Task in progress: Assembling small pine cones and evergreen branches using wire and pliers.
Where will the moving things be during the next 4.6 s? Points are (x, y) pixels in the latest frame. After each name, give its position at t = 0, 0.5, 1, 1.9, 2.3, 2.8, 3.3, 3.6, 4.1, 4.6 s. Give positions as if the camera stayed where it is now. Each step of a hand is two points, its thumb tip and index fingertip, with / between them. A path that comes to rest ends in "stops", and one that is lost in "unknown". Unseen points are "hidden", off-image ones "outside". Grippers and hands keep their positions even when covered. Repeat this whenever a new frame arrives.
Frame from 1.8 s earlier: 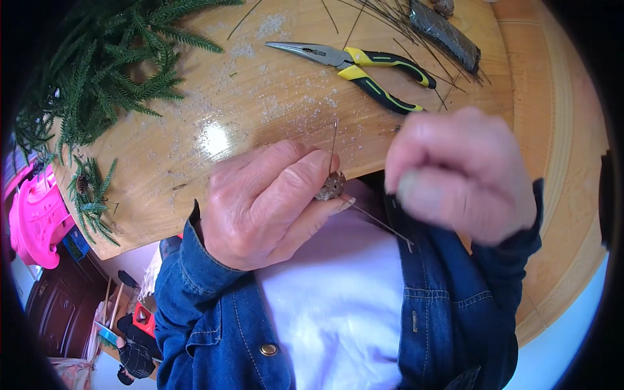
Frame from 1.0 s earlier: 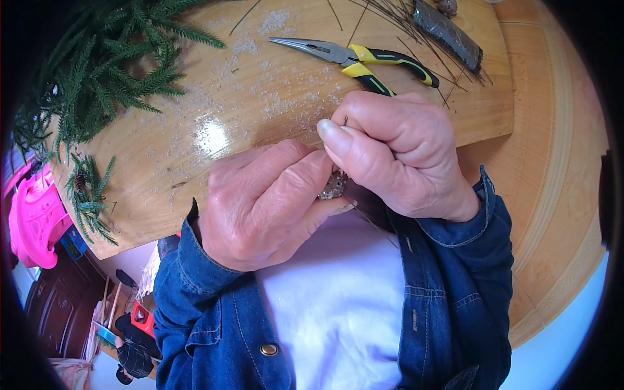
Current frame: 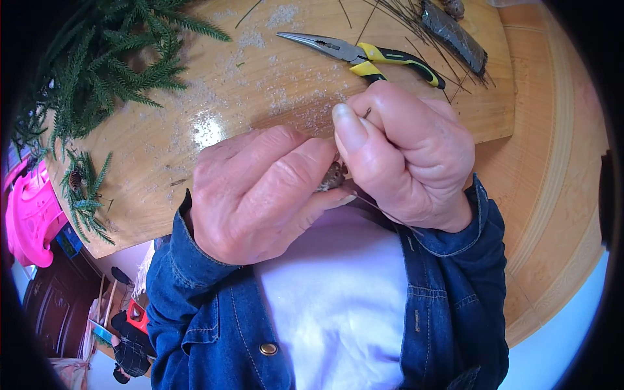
small brown pine cone: (332, 176) (315, 160) (341, 179) (313, 187) (319, 241) (310, 255) (273, 247) (275, 219) (204, 277) (58, 325)
thin brown wire: (367, 114) (354, 148) (372, 145) (332, 188) (328, 203) (322, 225) (316, 249) (294, 199) (176, 284) hidden
left hand: (334, 193)/(334, 144) (319, 179)/(335, 163) (335, 192)/(354, 159) (316, 213)/(343, 178) (338, 283)/(349, 247) (305, 268)/(309, 204) (302, 276)/(295, 242) (280, 228)/(253, 215) (241, 285)/(160, 287) unknown
right hand: (338, 125)/(344, 139) (356, 149)/(366, 155) (366, 178)/(386, 184) (351, 193)/(347, 178) (362, 247)/(374, 235) (371, 258)/(394, 249) (354, 245)/(354, 245) (315, 209)/(349, 210) (482, 359)/(528, 324) (73, 328)/(35, 272)

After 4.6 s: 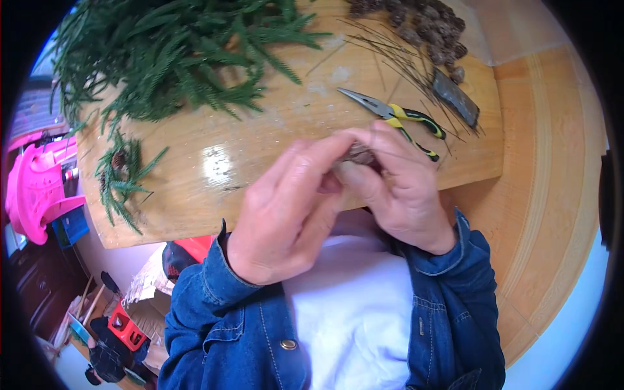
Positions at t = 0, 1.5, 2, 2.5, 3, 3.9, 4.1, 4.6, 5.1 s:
small brown pine cone: (358, 155) (355, 125) (354, 123) (376, 131) (392, 141) (363, 162) (359, 153) (356, 134) (353, 131)
thin brown wire: (388, 153) (367, 100) (365, 105) (387, 121) (406, 140) (359, 147) (356, 138) (352, 122) (347, 111)
green evergreen sprig: hidden (211, 103) (269, 113) (308, 113) (339, 120) (333, 134) (334, 132) (335, 122) (334, 124)
left hand: (336, 198)/(340, 139) (180, 146)/(174, 120) (261, 155)/(274, 102) (308, 127)/(298, 89) (335, 111)/(344, 124) (314, 128)/(328, 133) (318, 129)/(331, 138) (320, 116)/(329, 122) (321, 122)/(327, 126)
right hand: (340, 169)/(337, 138) (348, 136)/(331, 96) (356, 130)/(333, 107) (365, 145)/(360, 119) (381, 151)/(381, 125) (349, 178)/(357, 148) (347, 169)/(356, 137) (350, 149)/(370, 90) (353, 142)/(355, 87)

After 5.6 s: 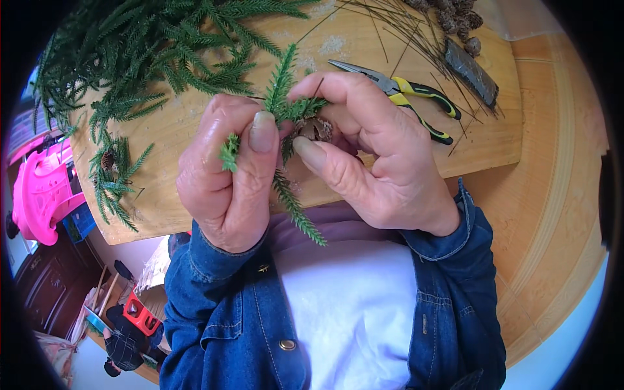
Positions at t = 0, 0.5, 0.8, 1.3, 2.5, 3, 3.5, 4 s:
small brown pine cone: (317, 131) (329, 133) (333, 137) (338, 132) (352, 128) (386, 138) (409, 157) (416, 162)
thin brown wire: (316, 93) (317, 106) (321, 112) (326, 109) hidden hidden hidden hidden
green evergreen sprig: (282, 122) (293, 120) (300, 127) (305, 122) (318, 118) (355, 124) (383, 145) (396, 153)
left hand: (263, 122)/(270, 121) (280, 116)/(281, 116) (284, 127)/(285, 120) (286, 117)/(290, 100) (295, 115)/(290, 83) (333, 119)/(336, 94) (368, 143)/(369, 119) (388, 149)/(382, 123)
right hand: (306, 149)/(297, 85) (321, 145)/(320, 91) (322, 150)/(324, 95) (326, 146)/(331, 99) (340, 139)/(345, 91) (368, 152)/(380, 96) (390, 169)/(405, 116) (399, 172)/(414, 125)

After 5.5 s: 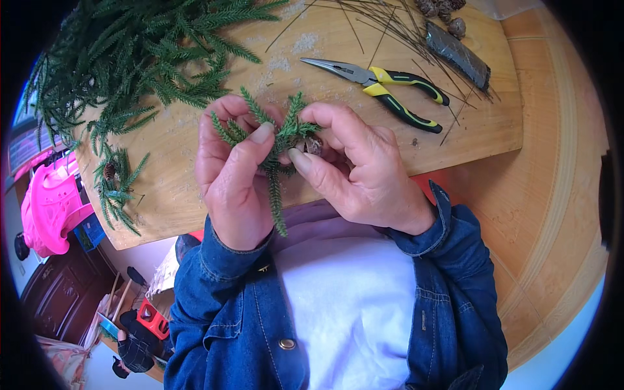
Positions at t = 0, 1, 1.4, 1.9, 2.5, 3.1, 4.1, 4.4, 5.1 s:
small brown pine cone: (311, 145) (296, 144) (292, 151) (290, 153) (293, 156) (305, 159) (307, 155) (306, 157) (310, 164)
green evergreen sprig: (283, 139) (267, 139) (257, 147) (262, 142) (258, 147) (275, 153) (273, 154) (273, 157) (276, 163)
left hand: (253, 133)/(248, 104) (246, 132)/(248, 116) (257, 149)/(261, 128) (243, 141)/(248, 120) (233, 144)/(235, 109) (261, 133)/(265, 107) (268, 119)/(266, 103) (250, 128)/(245, 111) (277, 113)/(291, 118)
right hand: (300, 156)/(301, 113) (283, 157)/(287, 113) (278, 166)/(281, 119) (276, 168)/(277, 116) (280, 172)/(278, 119) (294, 174)/(294, 124) (298, 171)/(296, 123) (297, 171)/(295, 126) (300, 175)/(296, 134)

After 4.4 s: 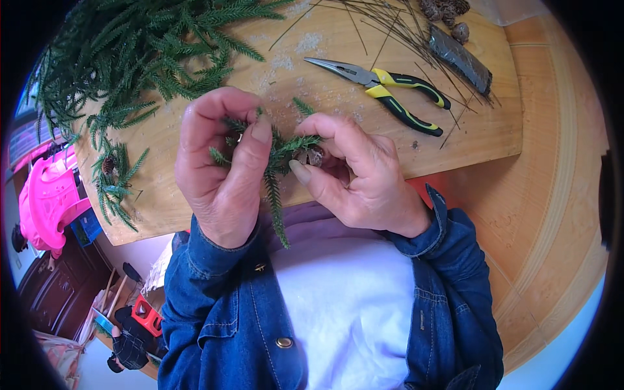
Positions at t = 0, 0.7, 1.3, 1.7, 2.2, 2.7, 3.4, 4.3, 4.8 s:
small brown pine cone: (312, 155) (315, 162) (308, 168) (309, 169) (304, 178) (321, 173) (347, 171) (350, 158) (340, 149)
thin brown wire: hidden hidden hidden hidden hidden hidden hidden (317, 122) (307, 113)
green evergreen sprig: (279, 154) (281, 160) (274, 170) (277, 168) (277, 174) (296, 168) (303, 170) (316, 157) (302, 145)
left hand: (257, 124)/(253, 107) (284, 110)/(298, 115) (257, 139)/(271, 135) (258, 142)/(267, 127) (260, 147)/(275, 137) (283, 144)/(296, 137) (303, 176)/(304, 146) (327, 161)/(324, 134) (317, 145)/(310, 116)
right hand: (302, 169)/(302, 124) (305, 173)/(303, 132) (298, 180)/(292, 141) (299, 179)/(296, 142) (297, 183)/(291, 152) (310, 178)/(309, 147) (327, 183)/(327, 143) (335, 164)/(337, 125) (319, 159)/(321, 106)

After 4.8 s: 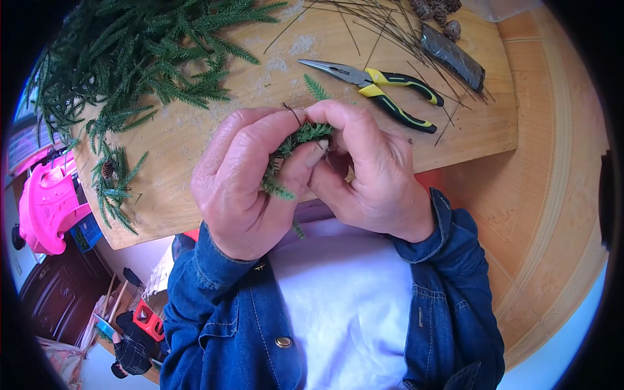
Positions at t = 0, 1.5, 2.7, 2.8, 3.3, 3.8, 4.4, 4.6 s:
small brown pine cone: (327, 146) (246, 218) (289, 200) (290, 199) (291, 193) (293, 188) (293, 199) (288, 201)
green evergreen sprig: (291, 144) (258, 219) (277, 183) (278, 181) (276, 182) (272, 177) (298, 186) (298, 191)
left hand: (305, 144)/(296, 117) (260, 187)/(266, 183) (286, 191)/(291, 177) (286, 188)/(291, 175) (272, 170)/(275, 153) (281, 184)/(289, 167) (293, 182)/(298, 174) (290, 182)/(295, 171)
right hand: (309, 157)/(307, 107) (283, 189)/(282, 172) (311, 175)/(314, 167) (311, 173)/(314, 164) (299, 152)/(303, 147) (305, 165)/(296, 149) (316, 165)/(300, 150) (312, 166)/(296, 151)

